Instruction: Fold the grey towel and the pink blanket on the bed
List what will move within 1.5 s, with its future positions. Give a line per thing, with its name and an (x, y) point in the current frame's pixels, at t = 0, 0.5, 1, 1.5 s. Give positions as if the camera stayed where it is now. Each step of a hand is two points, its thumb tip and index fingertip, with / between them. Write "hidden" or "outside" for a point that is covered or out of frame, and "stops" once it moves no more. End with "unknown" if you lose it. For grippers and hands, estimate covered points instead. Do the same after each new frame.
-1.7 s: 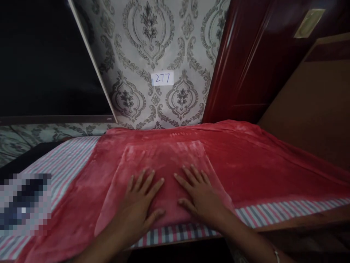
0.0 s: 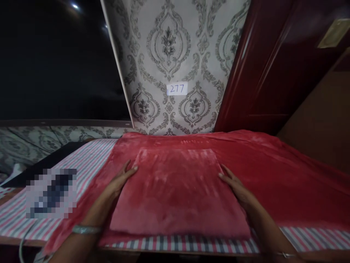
folded pink blanket: (178, 190) (173, 174) (172, 177) (172, 177)
left hand: (136, 167)/(131, 161) (139, 154)/(134, 147) (164, 153)/(160, 143) (167, 161)/(164, 152)
right hand: (217, 172)/(219, 165) (214, 160)/(213, 151) (184, 154)/(186, 143) (179, 160)/(183, 151)

